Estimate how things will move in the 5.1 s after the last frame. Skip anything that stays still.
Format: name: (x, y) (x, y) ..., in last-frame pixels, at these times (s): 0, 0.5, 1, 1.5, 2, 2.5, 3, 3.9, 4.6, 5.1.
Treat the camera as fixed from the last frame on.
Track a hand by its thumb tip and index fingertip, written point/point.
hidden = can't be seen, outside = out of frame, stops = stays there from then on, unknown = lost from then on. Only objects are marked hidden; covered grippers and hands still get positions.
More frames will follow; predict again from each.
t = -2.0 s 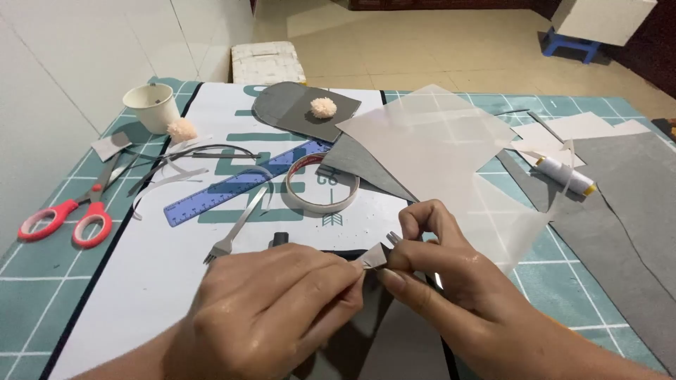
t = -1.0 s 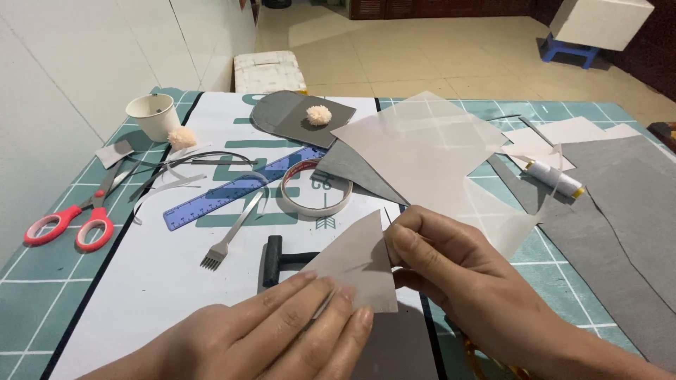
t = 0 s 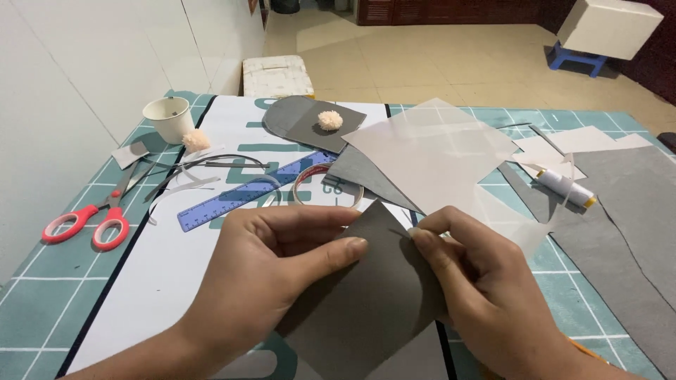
dark gray rectangular leather piece with pale backing: (364, 298) (371, 319) (371, 324) (372, 324) (369, 322) (368, 324) (378, 321) (380, 327) (368, 320) (370, 324)
sewing needle with thread: (402, 233) (399, 248) (395, 260) (392, 259) (389, 258) (383, 258) (380, 265) (383, 260) (393, 259) (390, 263)
left hand: (363, 248)/(365, 216) (375, 269)/(375, 248) (380, 274)/(380, 261) (381, 276)/(383, 261) (376, 265)/(382, 255) (369, 263)/(373, 259) (365, 279)/(371, 268) (375, 270)/(373, 265) (364, 259)/(366, 265) (381, 269)/(378, 269)
right hand: (423, 235)/(417, 259) (407, 255)/(401, 285) (404, 267)/(425, 309) (399, 268)/(422, 310) (395, 267)/(415, 308) (389, 268)/(406, 305) (389, 260)/(390, 304) (395, 259)/(407, 301) (407, 265)/(424, 305) (401, 268)/(420, 313)

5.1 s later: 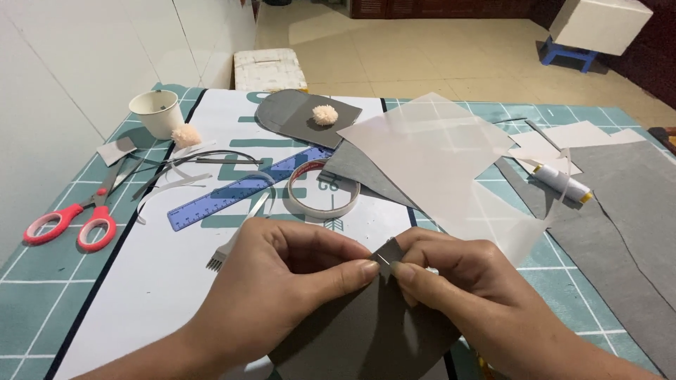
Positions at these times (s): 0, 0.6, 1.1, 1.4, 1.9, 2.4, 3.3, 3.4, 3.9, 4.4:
dark gray rectangular leather piece with pale backing: (365, 324) (365, 325) (373, 327) (379, 328) (372, 325) (358, 322) (359, 309) (358, 310) (362, 320) (364, 323)
left hand: (377, 268)/(373, 267) (380, 274)/(374, 268) (367, 273)/(368, 271) (371, 277)/(376, 270) (367, 267)/(377, 257) (361, 251)/(364, 257) (366, 252)/(359, 238) (370, 253)/(362, 250) (372, 266)/(367, 255) (372, 268)/(369, 259)
right hand: (397, 266)/(417, 312) (394, 264)/(415, 312) (387, 268)/(396, 312) (386, 265)/(394, 308) (387, 244)/(392, 298) (383, 260)/(380, 300) (390, 268)/(399, 311) (387, 269)/(402, 314) (390, 271)/(408, 313) (388, 273)/(413, 314)

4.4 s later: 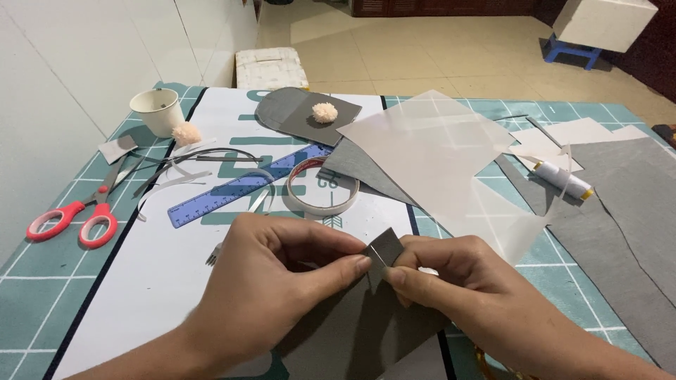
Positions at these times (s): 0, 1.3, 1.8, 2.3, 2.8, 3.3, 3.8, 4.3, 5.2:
dark gray rectangular leather piece with pale backing: (362, 319) (375, 326) (362, 320) (363, 313) (365, 315) (365, 314) (365, 313) (366, 313) (380, 323)
sewing needle with thread: (378, 258) hidden (376, 253) (386, 245) (382, 250) (383, 250) (382, 251) (383, 249) hidden
left hand: (370, 264)/(367, 256) (370, 269)/(380, 266) (366, 254)/(368, 255) (374, 259)/(375, 240) (377, 264)/(374, 253) (377, 265)/(374, 252) (378, 267)/(373, 256) (379, 264)/(376, 254) (373, 277)/(386, 264)
right hand: (387, 270)/(412, 310) (388, 260)/(394, 299) (388, 258)/(403, 299) (393, 250)/(405, 295) (389, 257)/(403, 302) (389, 257)/(395, 299) (388, 256)/(395, 298) (390, 255)/(397, 299) (384, 250)/(388, 285)

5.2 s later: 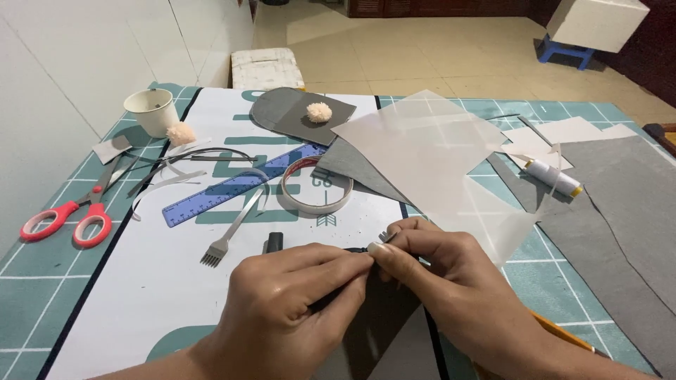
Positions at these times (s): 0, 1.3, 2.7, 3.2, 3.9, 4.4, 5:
dark gray rectangular leather piece with pale backing: (372, 319) (354, 308) (358, 308) (358, 308) (361, 314) (355, 315) (349, 312)
left hand: (365, 273)/(377, 260) (354, 250)/(361, 248) (360, 260)/(363, 249) (347, 261)/(359, 250) (359, 265)/(366, 252) (361, 254)/(365, 254) (354, 252)/(358, 258)
right hand: (376, 247)/(381, 282) (380, 260)/(390, 299) (383, 263)/(398, 301) (381, 260)/(365, 289) (377, 253)/(380, 287) (382, 256)/(392, 294) (384, 260)/(401, 305)

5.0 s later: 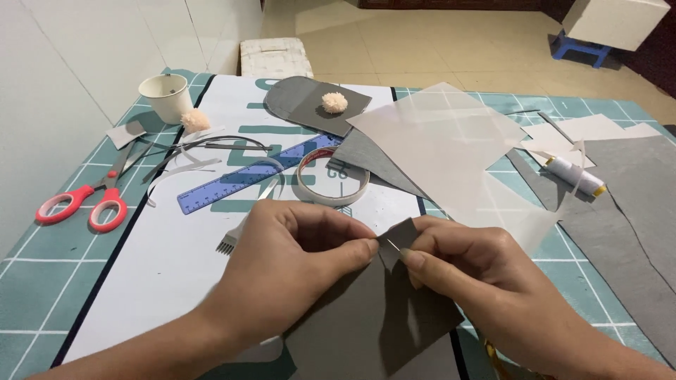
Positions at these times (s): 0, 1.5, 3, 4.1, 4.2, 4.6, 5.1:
dark gray rectangular leather piece with pale backing: (370, 304) (378, 307) (371, 292) (382, 245) (381, 242) (380, 227) (364, 270)
sewing needle with thread: (395, 246) (387, 247) (390, 229) (395, 263) (395, 263) (399, 246) (409, 227)
left hand: (377, 243)/(381, 249) (380, 255)/(384, 245) (374, 243)/(384, 238) (364, 312)/(384, 274) (357, 317)/(382, 272) (376, 254)/(368, 240) (362, 216)/(371, 193)
right hand: (406, 253)/(423, 298) (397, 252)/(389, 288) (401, 247)/(389, 284) (415, 268)/(393, 272) (417, 266)/(398, 273) (424, 255)/(405, 262) (424, 243)/(419, 280)

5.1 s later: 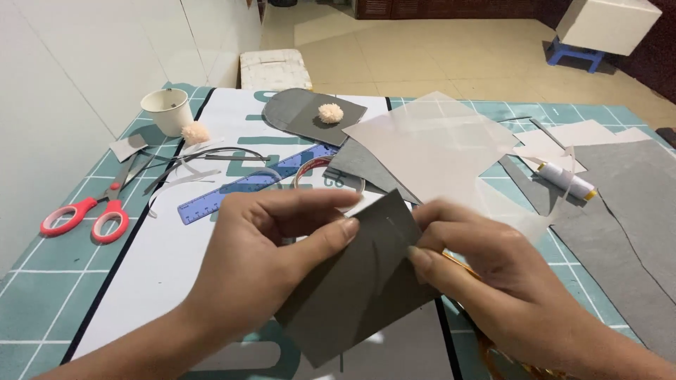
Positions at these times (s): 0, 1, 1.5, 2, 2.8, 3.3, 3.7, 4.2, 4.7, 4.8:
dark gray rectangular leather piece with pale backing: (357, 277) (371, 284) (376, 296) (378, 298) (372, 300) (367, 304) (374, 306) (383, 311) (371, 305) (369, 296)
sewing needle with thread: (399, 234) (395, 242) (393, 246) (390, 246) (382, 245) (380, 248) (382, 250) (381, 241) (385, 247) (384, 246)
left hand: (354, 225)/(363, 202) (364, 242)/(370, 238) (371, 252)/(375, 245) (372, 254)/(376, 246) (368, 246)/(372, 242) (361, 248)/(370, 245) (365, 253)/(366, 252) (382, 262)/(388, 260) (367, 247)/(372, 244) (356, 234)/(359, 231)
right hand: (414, 249)/(410, 286) (406, 252)/(430, 296) (404, 261)/(428, 302) (401, 262)/(424, 304) (392, 256)/(419, 300) (391, 261)/(409, 303) (394, 256)/(405, 300) (399, 244)/(416, 292) (402, 255)/(425, 299) (403, 257)/(421, 303)

